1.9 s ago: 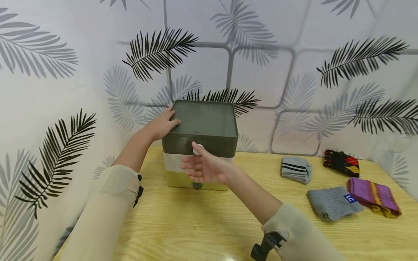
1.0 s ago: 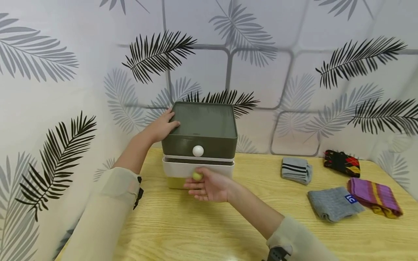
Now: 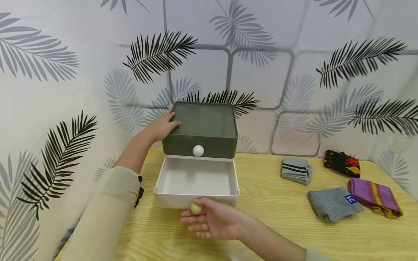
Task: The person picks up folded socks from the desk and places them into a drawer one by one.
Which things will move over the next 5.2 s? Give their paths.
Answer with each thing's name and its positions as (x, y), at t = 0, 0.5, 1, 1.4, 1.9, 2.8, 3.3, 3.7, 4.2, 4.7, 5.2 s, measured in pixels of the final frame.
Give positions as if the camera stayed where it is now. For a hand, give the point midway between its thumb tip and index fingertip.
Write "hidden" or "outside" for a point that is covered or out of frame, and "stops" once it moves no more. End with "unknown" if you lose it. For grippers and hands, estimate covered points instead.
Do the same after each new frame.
white drawer with yellow-green knob: (196, 184) (196, 191) (194, 194) stops
gray socks with blue label: (334, 204) (334, 204) (334, 204) (334, 204) (334, 204) (329, 205) (325, 205) (322, 206) (318, 206) (310, 197) (295, 191)
right hand: (190, 202) (187, 216) (184, 223) (187, 230) (252, 189) (318, 192) unknown

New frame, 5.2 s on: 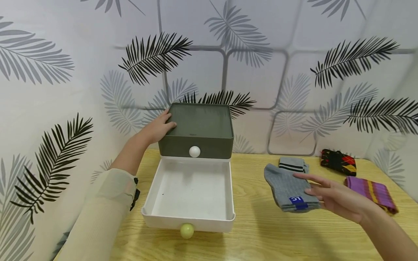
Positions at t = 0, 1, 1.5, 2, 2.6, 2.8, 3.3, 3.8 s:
gray socks with blue label: (291, 190) (252, 190) (229, 191) (209, 187) (184, 189) (180, 190) (175, 195) (173, 195)
right hand: (295, 177) (257, 173) (236, 175) (218, 174) (196, 176) (191, 178) (184, 189) (187, 190)

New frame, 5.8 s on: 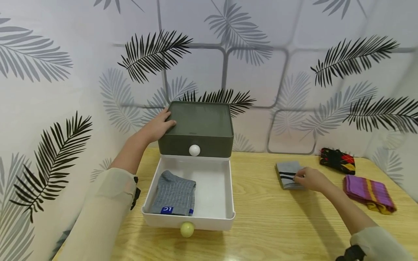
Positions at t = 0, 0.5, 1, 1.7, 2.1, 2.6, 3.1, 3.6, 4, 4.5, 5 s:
gray socks with black stripes: (290, 175) (291, 176) (290, 177) (290, 180) (286, 178) (277, 177) (265, 180) (242, 185) (217, 187) (200, 193) (202, 196)
right hand: (288, 174) (292, 173) (293, 167) (288, 171) (285, 167) (278, 165) (268, 165) (247, 170) (225, 172) (209, 180) (216, 182)

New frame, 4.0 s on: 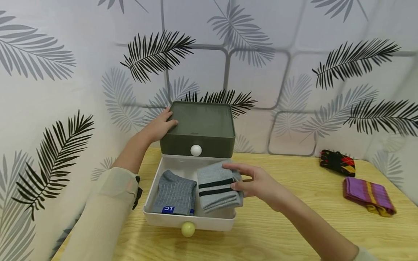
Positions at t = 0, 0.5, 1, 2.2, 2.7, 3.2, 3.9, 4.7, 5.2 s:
white drawer with yellow-green knob: (195, 219) (195, 219) (195, 219) (193, 219) (192, 212) (187, 198) (185, 179) (187, 164) (195, 164)
gray socks with black stripes: (219, 187) (202, 193) (204, 195) (209, 188) (209, 188) (209, 188) (209, 188) hidden hidden
right hand: (227, 172) (210, 181) (217, 182) (183, 226) (183, 220) (187, 204) (188, 181) (191, 168) (191, 183)

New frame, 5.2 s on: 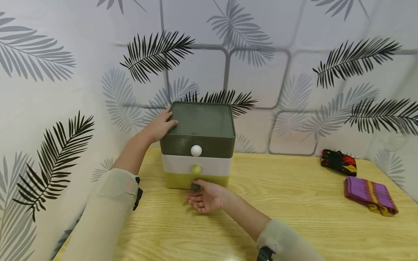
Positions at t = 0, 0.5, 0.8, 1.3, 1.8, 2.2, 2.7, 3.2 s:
yellow-green drawer with dark knob: (188, 181) (188, 182) (189, 187) (195, 195) (194, 202) (193, 208) stops
right hand: (191, 183) (192, 181) (192, 188) (190, 203) (188, 219) (188, 228) (188, 233) (230, 210)

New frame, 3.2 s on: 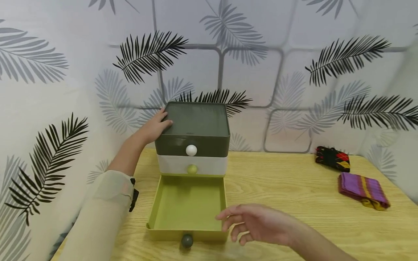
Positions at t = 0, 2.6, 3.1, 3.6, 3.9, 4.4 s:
purple socks with yellow stripes: (363, 190) hidden (350, 195) (340, 190) (328, 184) (306, 184)

